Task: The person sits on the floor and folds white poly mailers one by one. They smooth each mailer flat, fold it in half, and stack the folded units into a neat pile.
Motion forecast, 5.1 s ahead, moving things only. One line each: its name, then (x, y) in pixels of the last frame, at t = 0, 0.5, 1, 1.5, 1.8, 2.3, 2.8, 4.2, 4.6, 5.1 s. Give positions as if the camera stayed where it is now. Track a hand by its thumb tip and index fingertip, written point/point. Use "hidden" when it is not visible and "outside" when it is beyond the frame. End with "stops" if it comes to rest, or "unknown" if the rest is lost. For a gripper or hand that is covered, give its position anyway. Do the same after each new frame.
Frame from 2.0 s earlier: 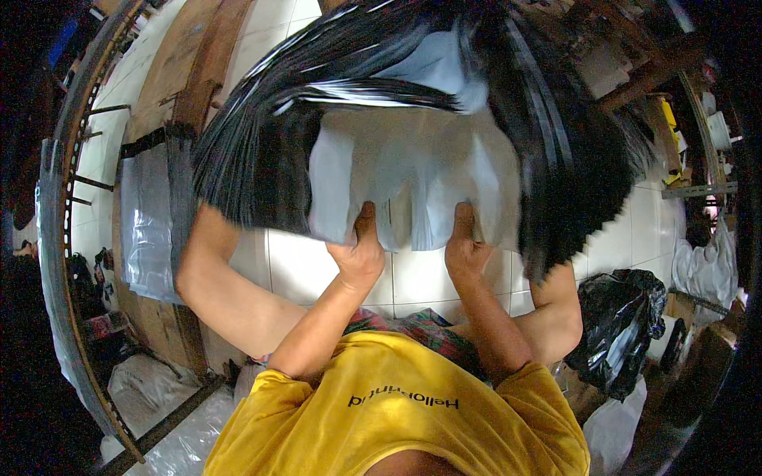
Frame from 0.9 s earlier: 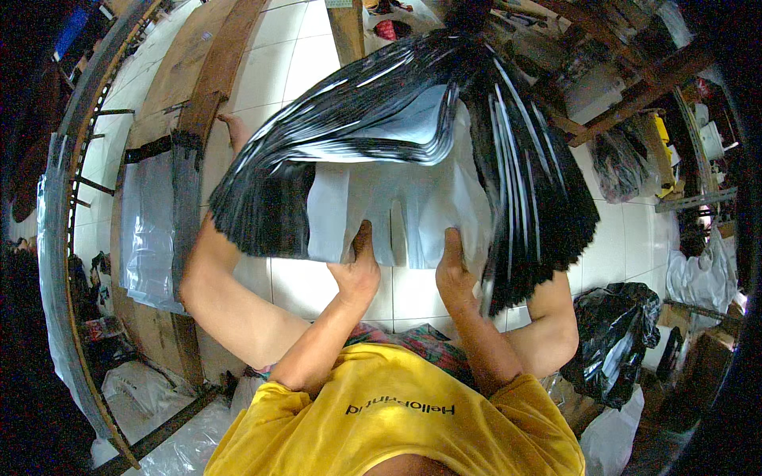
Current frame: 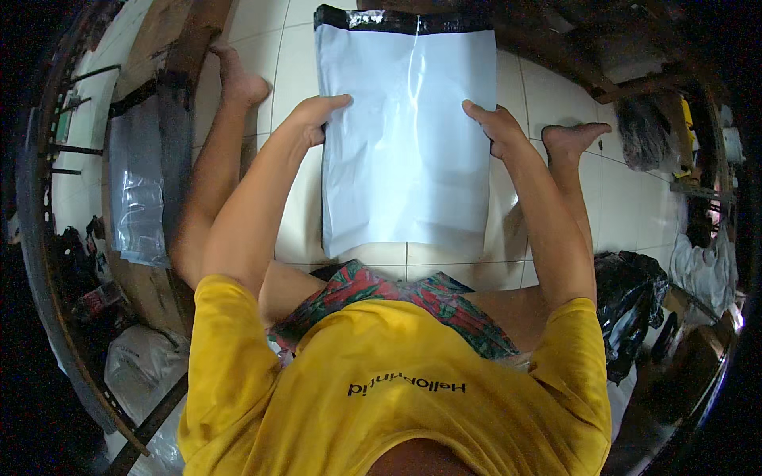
stack of white poly mailers with black flaps: (407, 133) (403, 144) (403, 143) (402, 141) (403, 141) (401, 139) (401, 139) (389, 144) (383, 144) (383, 145)
left hand: (352, 97)/(349, 104) (352, 109)/(341, 117) (332, 120)/(323, 122) (327, 120)/(324, 115) (322, 142)/(313, 143) (330, 164)/(322, 164) (330, 159)/(311, 157) (308, 158)/(301, 156) (302, 180)/(290, 182) (307, 186)/(298, 186)
right hand: (463, 103)/(464, 107) (465, 117)/(469, 120) (474, 123)/(479, 127) (475, 125)/(477, 126) (479, 146)/(490, 149) (471, 167)/(476, 166) (469, 157)/(484, 157) (455, 174)/(475, 154) (456, 205)/(471, 201) (450, 206)/(463, 208)

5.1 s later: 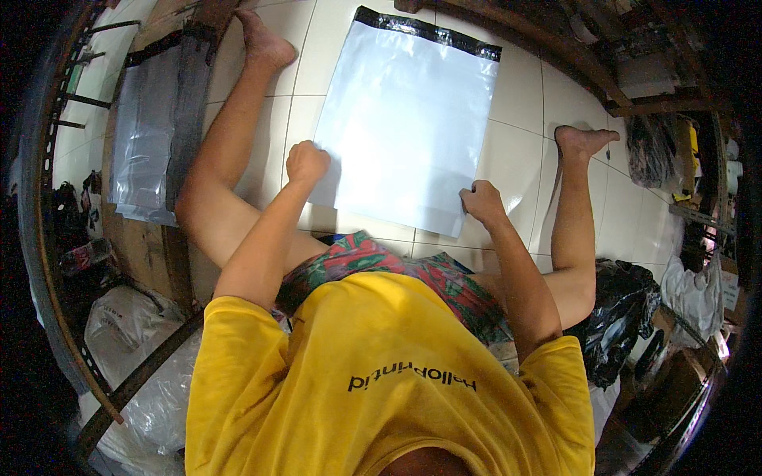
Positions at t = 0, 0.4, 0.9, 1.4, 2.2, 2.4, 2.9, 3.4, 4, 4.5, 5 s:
left hand: (321, 153)/(312, 153) (325, 152)/(312, 153) (353, 60)/(340, 63) (350, 66)/(328, 68) (387, 230)/(406, 185) (386, 226)/(406, 185) (364, 223)/(379, 170) (357, 229)/(373, 185) (355, 233)/(374, 184) (361, 239)/(383, 191) (358, 237)/(381, 189)
right hand: (461, 191)/(471, 196) (461, 191)/(469, 200) (485, 92)/(488, 103) (488, 94)/(498, 87) (397, 168)/(404, 135) (372, 206)/(383, 167) (427, 217)/(441, 182) (361, 198)/(364, 154) (412, 72)/(405, 45) (339, 129)/(336, 119) (353, 127)/(354, 119)

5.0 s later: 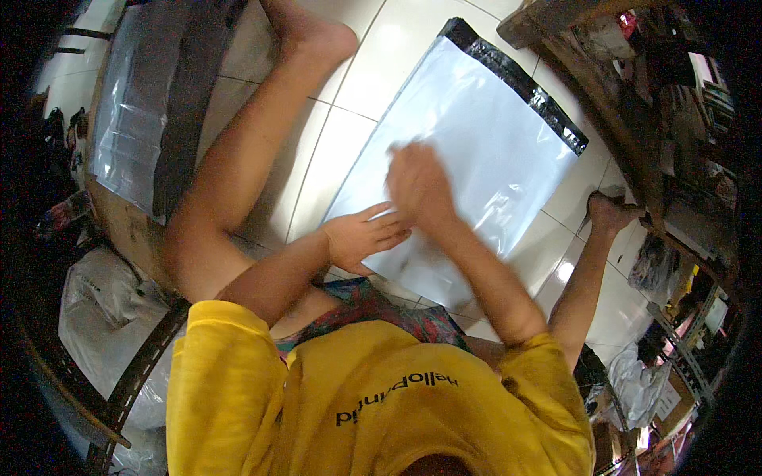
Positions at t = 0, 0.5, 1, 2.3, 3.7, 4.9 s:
stack of white poly mailers with black flaps: (458, 164) (452, 172) (456, 177) (454, 172) (439, 163) (464, 211)
left hand: (362, 276)/(400, 235) (367, 274)/(404, 229) (411, 306)/(452, 285) (408, 292)/(443, 283) (380, 239)/(365, 240) (279, 355)/(255, 305)
right hand: (395, 166)/(398, 154) (471, 102)/(470, 89) (475, 191)/(464, 169) (530, 161)/(526, 142) (516, 93)/(514, 80) (680, 118)/(688, 83)

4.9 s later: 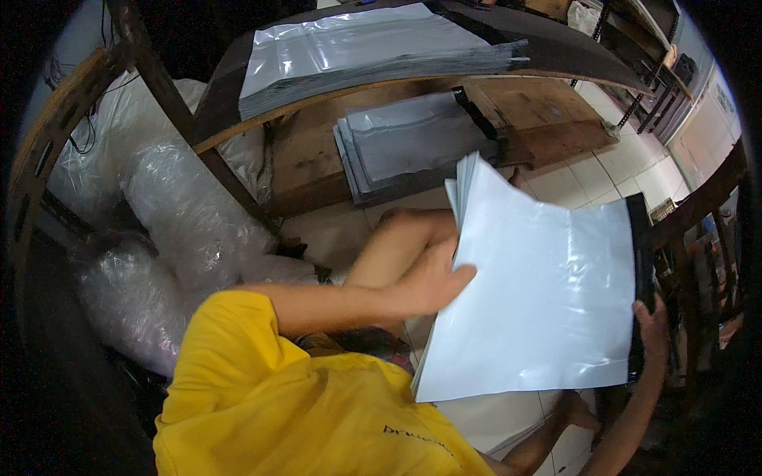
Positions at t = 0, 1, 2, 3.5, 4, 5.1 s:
stack of white poly mailers with black flaps: (542, 292) (379, 22) (350, 46) (345, 61) (345, 58) (360, 70)
left hand: (471, 269)/(472, 250) outside (240, 21)/(241, 32) (252, 57)/(252, 63) (247, 58)/(251, 64) (240, 67)/(239, 77)
right hand: (639, 305)/(651, 294) outside (460, 4)/(467, 8) (465, 29)/(472, 37) (456, 29)/(465, 37) (462, 36)/(472, 36)

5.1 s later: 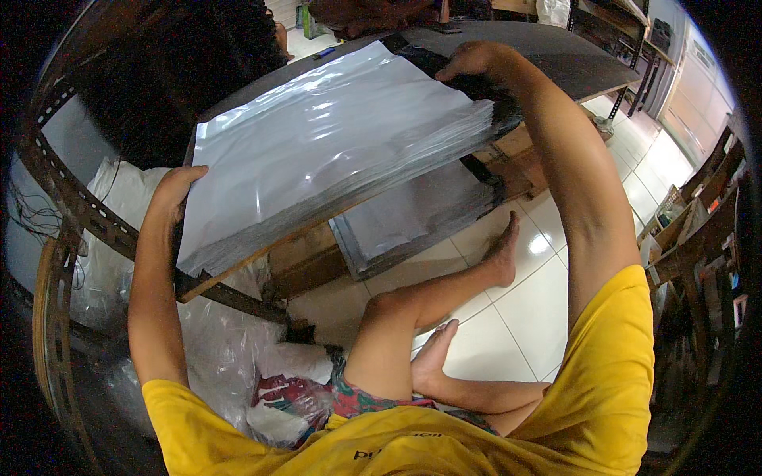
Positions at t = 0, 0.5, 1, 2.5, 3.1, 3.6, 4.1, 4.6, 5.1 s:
stack of white poly mailers with black flaps: (333, 149) (338, 152) (337, 151) (330, 137) (299, 124) hidden hidden hidden hidden
left hand: (206, 167)/(210, 174) (204, 168)/(207, 176) (205, 170)/(205, 169) (304, 65)/(292, 66) (300, 74)/(291, 77) unknown
right hand: (441, 82)/(452, 76) (434, 78)/(443, 68) (432, 76)/(441, 71) (391, 227)/(396, 211) (313, 235)/(307, 226) (487, 322)/(483, 306) outside outside outside

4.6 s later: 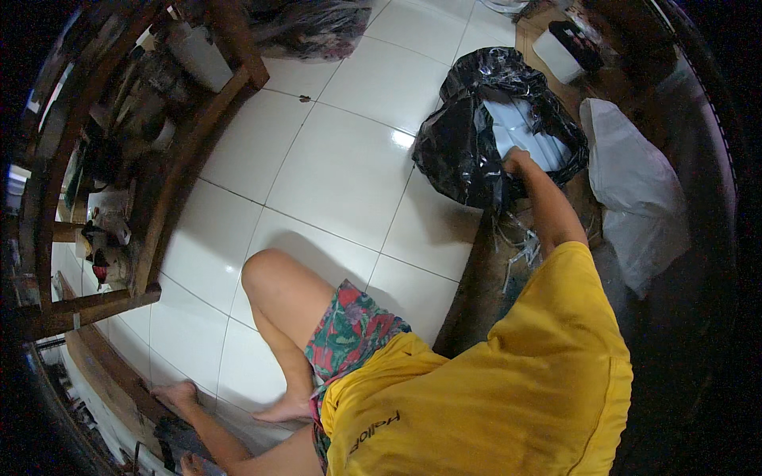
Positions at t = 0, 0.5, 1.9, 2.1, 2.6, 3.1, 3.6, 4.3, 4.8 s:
rolled bundle of white poly mailers: (510, 137) (528, 142) (517, 132) (520, 131) (534, 116) (533, 68) (181, 309) (171, 394) (179, 352)
thin plastic tie strip: hidden hidden hidden hidden hidden (493, 84) (197, 321) (208, 376) (225, 337)
black plastic bag: (494, 129) (496, 131) (476, 141) stops
left hand: (194, 455)/(188, 452) (206, 457)/(200, 455) (201, 456)/(198, 454) (200, 452)/(194, 449) (194, 438)/(195, 435) (188, 399)/(184, 388) (161, 387)/(166, 340) (180, 400)/(149, 387) (164, 352)/(126, 313)
right hand: (499, 167)/(512, 154) (507, 171)/(516, 168) (522, 140)/(530, 148) (515, 135)/(536, 146) (526, 120)/(555, 121) (602, 61)/(625, 24) (207, 198)/(222, 133) (250, 330)/(244, 311) (236, 348)/(236, 340)

